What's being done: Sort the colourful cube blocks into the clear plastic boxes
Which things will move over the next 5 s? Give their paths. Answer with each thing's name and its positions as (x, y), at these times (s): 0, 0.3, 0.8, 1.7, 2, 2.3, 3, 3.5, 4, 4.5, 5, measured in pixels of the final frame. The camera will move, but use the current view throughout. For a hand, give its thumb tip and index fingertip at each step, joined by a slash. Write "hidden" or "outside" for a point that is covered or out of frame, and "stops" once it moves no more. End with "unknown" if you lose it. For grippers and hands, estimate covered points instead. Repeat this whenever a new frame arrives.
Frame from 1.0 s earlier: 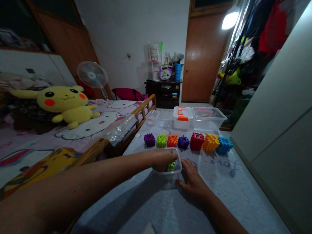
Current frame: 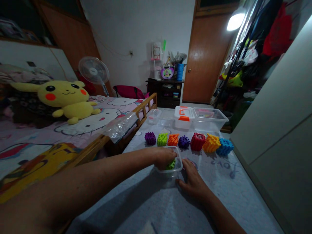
green waffle cube block: (171, 164) (171, 163) (169, 164) (158, 167) (138, 163) (124, 159) (127, 158) stops
small clear plastic tub: (169, 162) (169, 162) (169, 162) (159, 165) (140, 162) (126, 159) stops
left hand: (163, 170)/(175, 161) (161, 171)/(175, 161) (163, 164)/(166, 163) (157, 180)/(162, 148) (137, 173)/(140, 147) (124, 166)/(124, 145) (133, 160)/(122, 149) (136, 159)/(121, 146) (171, 162)/(171, 165) (167, 162)/(170, 160) (165, 147)/(166, 146)
right hand: (180, 180)/(177, 160) (180, 181)/(177, 160) (179, 180)/(177, 160) (178, 183)/(175, 162) (179, 181)/(176, 162) (178, 181)/(176, 162) (178, 182)/(176, 163) (178, 182)/(176, 164) (179, 182)/(172, 170) (168, 136)/(163, 134) (162, 125)/(158, 123)

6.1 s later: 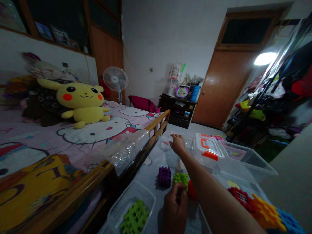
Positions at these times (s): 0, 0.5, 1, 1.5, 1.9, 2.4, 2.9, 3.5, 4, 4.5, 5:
clear box with pink latches: (167, 142) (166, 143) (175, 144) outside outside outside outside outside outside outside outside
small clear plastic lid: (167, 138) (167, 139) (176, 139) outside outside outside outside outside outside outside outside
left hand: (185, 189)/(188, 193) (184, 190)/(188, 192) (192, 203)/(196, 201) (191, 197)/(194, 196) outside/(189, 214) outside outside (186, 232)/(189, 223) outside/(191, 209) outside/(191, 211) outside/(193, 215)
right hand: (170, 142)/(170, 136) (168, 141)/(166, 135) (184, 142)/(181, 137) outside outside outside outside outside outside outside outside

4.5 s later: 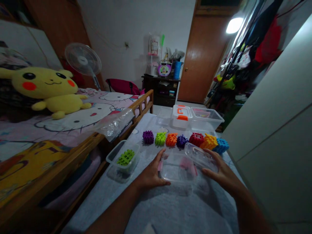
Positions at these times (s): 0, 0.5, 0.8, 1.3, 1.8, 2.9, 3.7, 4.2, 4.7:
small clear plastic lid: (201, 157) (209, 167) (207, 166) stops
purple waffle cube block: (148, 137) (148, 137) (148, 137) (148, 137) (150, 137) (153, 131) (179, 174) (177, 173) (176, 172)
left hand: (170, 187)/(165, 149) (171, 187)/(166, 150) (168, 177)/(164, 149) (155, 139)/(157, 128) (147, 147)/(155, 129) (150, 137)/(158, 123) (174, 178)/(185, 171) (173, 178)/(189, 171) (170, 178)/(190, 166)
right hand: (202, 167)/(203, 150) (211, 181)/(210, 159) (208, 178)/(206, 159) (206, 165)/(206, 156) stops

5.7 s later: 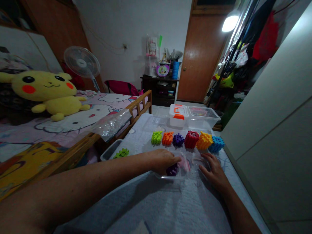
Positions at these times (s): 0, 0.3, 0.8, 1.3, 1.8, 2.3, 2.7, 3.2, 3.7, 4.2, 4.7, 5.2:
small clear plastic lid: (200, 162) (200, 162) (202, 168) (204, 168) (181, 164) (168, 164) (168, 165) (169, 164) stops
left hand: (169, 176)/(181, 164) (165, 178)/(183, 164) (169, 164)/(179, 153) (150, 157)/(154, 150) (145, 155)/(152, 153) (149, 154)/(156, 155) (157, 159)/(156, 156) (157, 160)/(156, 156) (156, 160)/(155, 154) (154, 161)/(157, 153) (164, 171)/(158, 153) (165, 172)/(157, 152)
right hand: (200, 165)/(199, 156) (199, 171)/(201, 155) (202, 179)/(203, 157) (205, 176)/(207, 156) (184, 179)/(185, 151) (171, 179)/(170, 155) (172, 179)/(168, 156) (172, 177)/(174, 151) (175, 175)/(177, 151) (174, 176)/(177, 150) (174, 176)/(176, 150) (177, 177)/(186, 149)

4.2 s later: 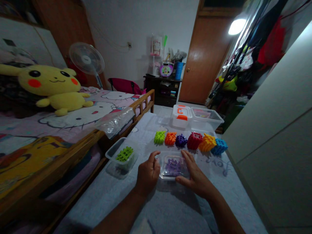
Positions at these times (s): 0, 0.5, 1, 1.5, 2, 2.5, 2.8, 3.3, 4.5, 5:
clear box with pink latches: (173, 168) (173, 167) (174, 167) (174, 167) (174, 167) (171, 167) (170, 167) (165, 159) (134, 140) (134, 136)
small clear plastic lid: (173, 164) (173, 164) (174, 164) (174, 164) (174, 164) (171, 163) (169, 164) (166, 155) (134, 137) (136, 133)
purple waffle cube block: (173, 167) (173, 166) (173, 167) (173, 167) (173, 167) (170, 166) (169, 167) (166, 159) (139, 141) (139, 138)
left hand: (158, 160)/(160, 153) (167, 171)/(162, 152) (169, 171)/(160, 151) (171, 173)/(160, 151) (169, 169)/(160, 151) (163, 162)/(160, 159) (139, 161)/(132, 151) (129, 162)/(133, 155) (126, 164)/(131, 158) (129, 160)/(131, 154)
right hand: (177, 177)/(180, 151) (177, 176)/(180, 151) (180, 177)/(189, 150) (179, 179)/(185, 154) (180, 175)/(188, 150) (183, 164)/(184, 155) (181, 164)/(181, 159) (175, 160)/(176, 157) (143, 137)/(146, 140) (148, 149)/(150, 148)

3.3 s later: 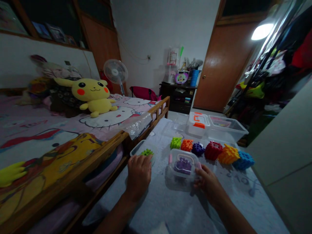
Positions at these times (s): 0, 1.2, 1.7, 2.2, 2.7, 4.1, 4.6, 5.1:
clear box with pink latches: (184, 165) (155, 143) (160, 139) stops
small clear plastic lid: (184, 161) (155, 140) (157, 137) stops
purple waffle cube block: (183, 165) (158, 144) (158, 141) stops
shallow clear rectangular box: (179, 124) (179, 124) (179, 124) (179, 124) (179, 124) hidden (183, 117) (194, 165)
large clear rectangular lid: hidden hidden hidden hidden hidden hidden (183, 119) (188, 180)
left hand: (149, 162)/(152, 157) (147, 164)/(151, 159) (149, 161)/(151, 155) (185, 162)/(191, 158) (177, 125)/(177, 124) unknown
right hand: (193, 168)/(193, 165) (161, 141)/(164, 145) (166, 153)/(168, 152) (179, 166)/(176, 163) (183, 169)/(178, 161) unknown

